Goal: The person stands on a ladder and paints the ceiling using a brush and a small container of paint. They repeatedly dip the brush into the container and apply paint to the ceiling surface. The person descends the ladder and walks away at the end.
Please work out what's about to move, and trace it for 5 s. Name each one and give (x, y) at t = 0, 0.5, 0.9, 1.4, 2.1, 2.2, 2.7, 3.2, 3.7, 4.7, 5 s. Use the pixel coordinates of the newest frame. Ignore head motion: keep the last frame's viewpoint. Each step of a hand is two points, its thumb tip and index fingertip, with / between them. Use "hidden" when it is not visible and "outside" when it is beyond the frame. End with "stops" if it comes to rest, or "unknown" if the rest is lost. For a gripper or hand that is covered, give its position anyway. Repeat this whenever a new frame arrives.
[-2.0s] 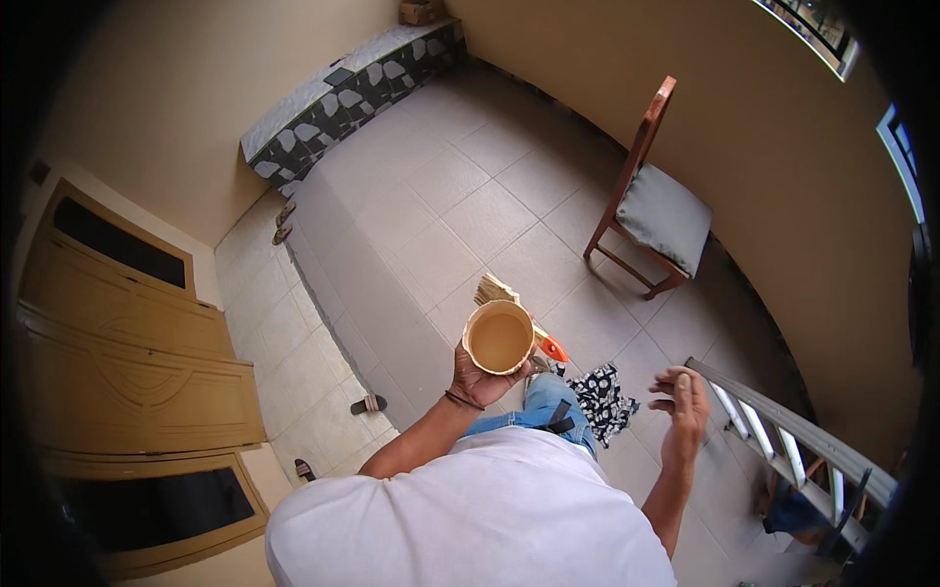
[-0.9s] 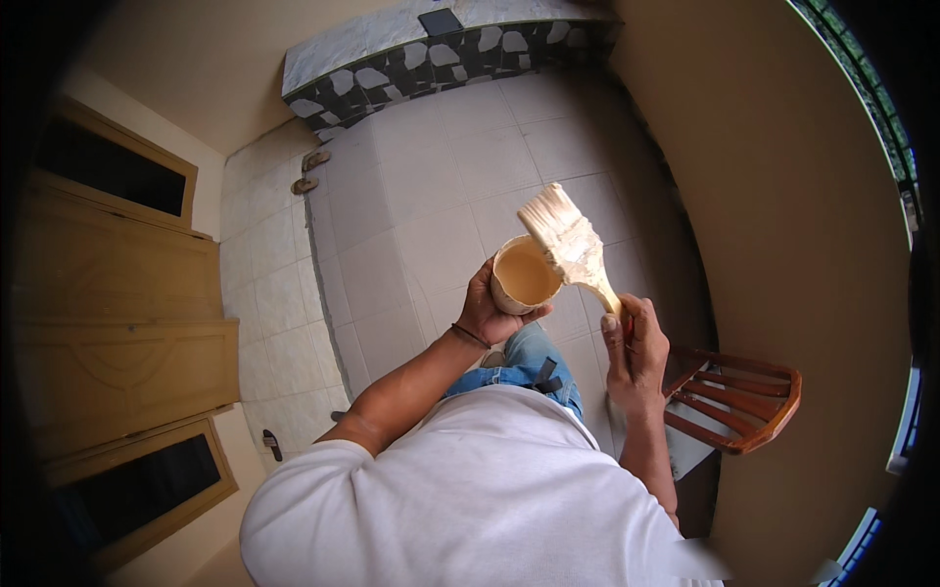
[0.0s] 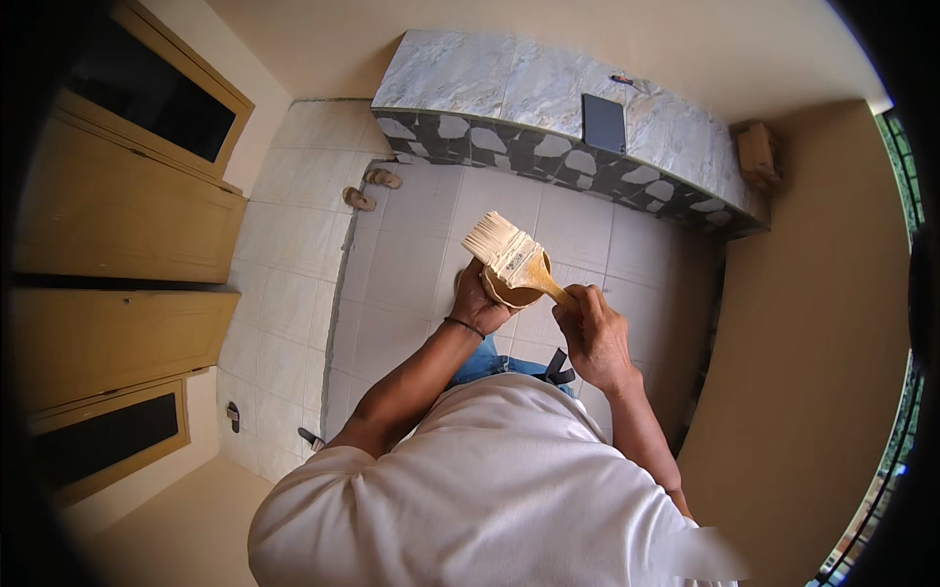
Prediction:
small paint container: (514, 280) (471, 132) (452, 100) (453, 83) (458, 90) (458, 92) (460, 94) (456, 93) (456, 93) hidden hidden
paintbrush with red-tipped handle: (527, 267) (471, 92) (458, 73) (469, 64) (453, 72) (452, 74) (456, 76) (459, 75) (459, 75) hidden hidden
left hand: (486, 245)/(518, 241) (452, 133)/(479, 126) (436, 109)/(454, 101) (439, 96)/(452, 88) (444, 104)/(454, 96) (444, 106)/(454, 97) (440, 108)/(459, 101) (523, 253)/(515, 261) (523, 287)/(521, 291) (501, 415)/(516, 405) (494, 458)/(496, 454)
right hand: (563, 313)/(569, 296) (510, 138)/(517, 130) (491, 107)/(496, 95) (499, 90)/(500, 82) (478, 93)/(479, 87) (478, 94)/(479, 88) (479, 98)/(482, 89) (550, 163)/(560, 168) (502, 197)/(517, 213) (421, 331)/(421, 323) (364, 407)/(362, 401)

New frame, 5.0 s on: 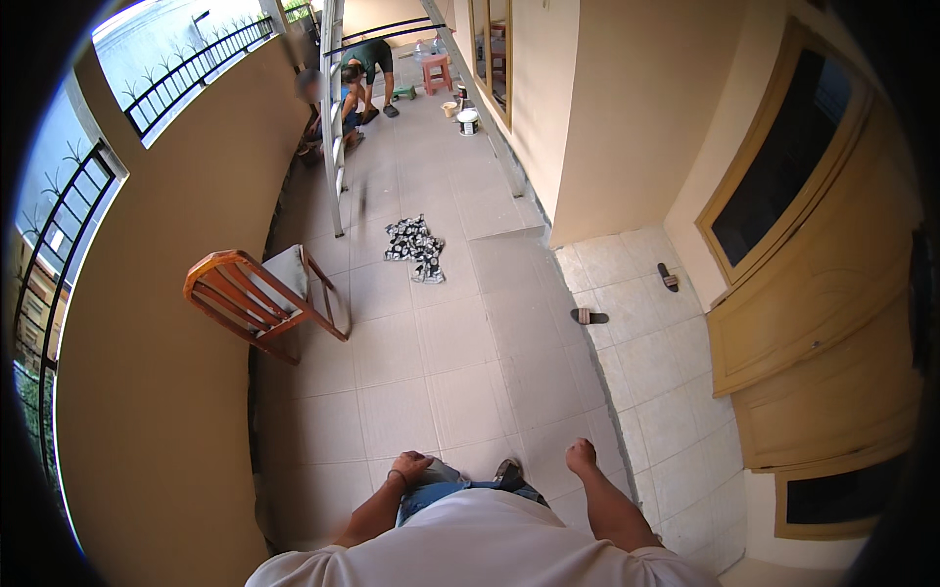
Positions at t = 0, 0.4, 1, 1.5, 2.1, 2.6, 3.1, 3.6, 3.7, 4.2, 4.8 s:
left hand: (429, 466)/(428, 465) (401, 439)/(398, 442) (384, 324)/(386, 327) (387, 285)/(385, 288) (372, 246)/(378, 246) (379, 208)/(384, 211) (384, 187)/(390, 190) (369, 187)/(374, 190) (368, 191)/(373, 193) (356, 215)/(360, 216) (331, 254)/(336, 254)
right hand: (569, 448)/(572, 450) (552, 395)/(554, 399) (493, 342)/(499, 345) (479, 269)/(483, 268) (451, 251)/(457, 255) (435, 221)/(442, 226) (433, 212)/(440, 216) (430, 201)/(437, 204) (431, 203)/(437, 205) (425, 218)/(432, 220) (406, 246)/(414, 248)

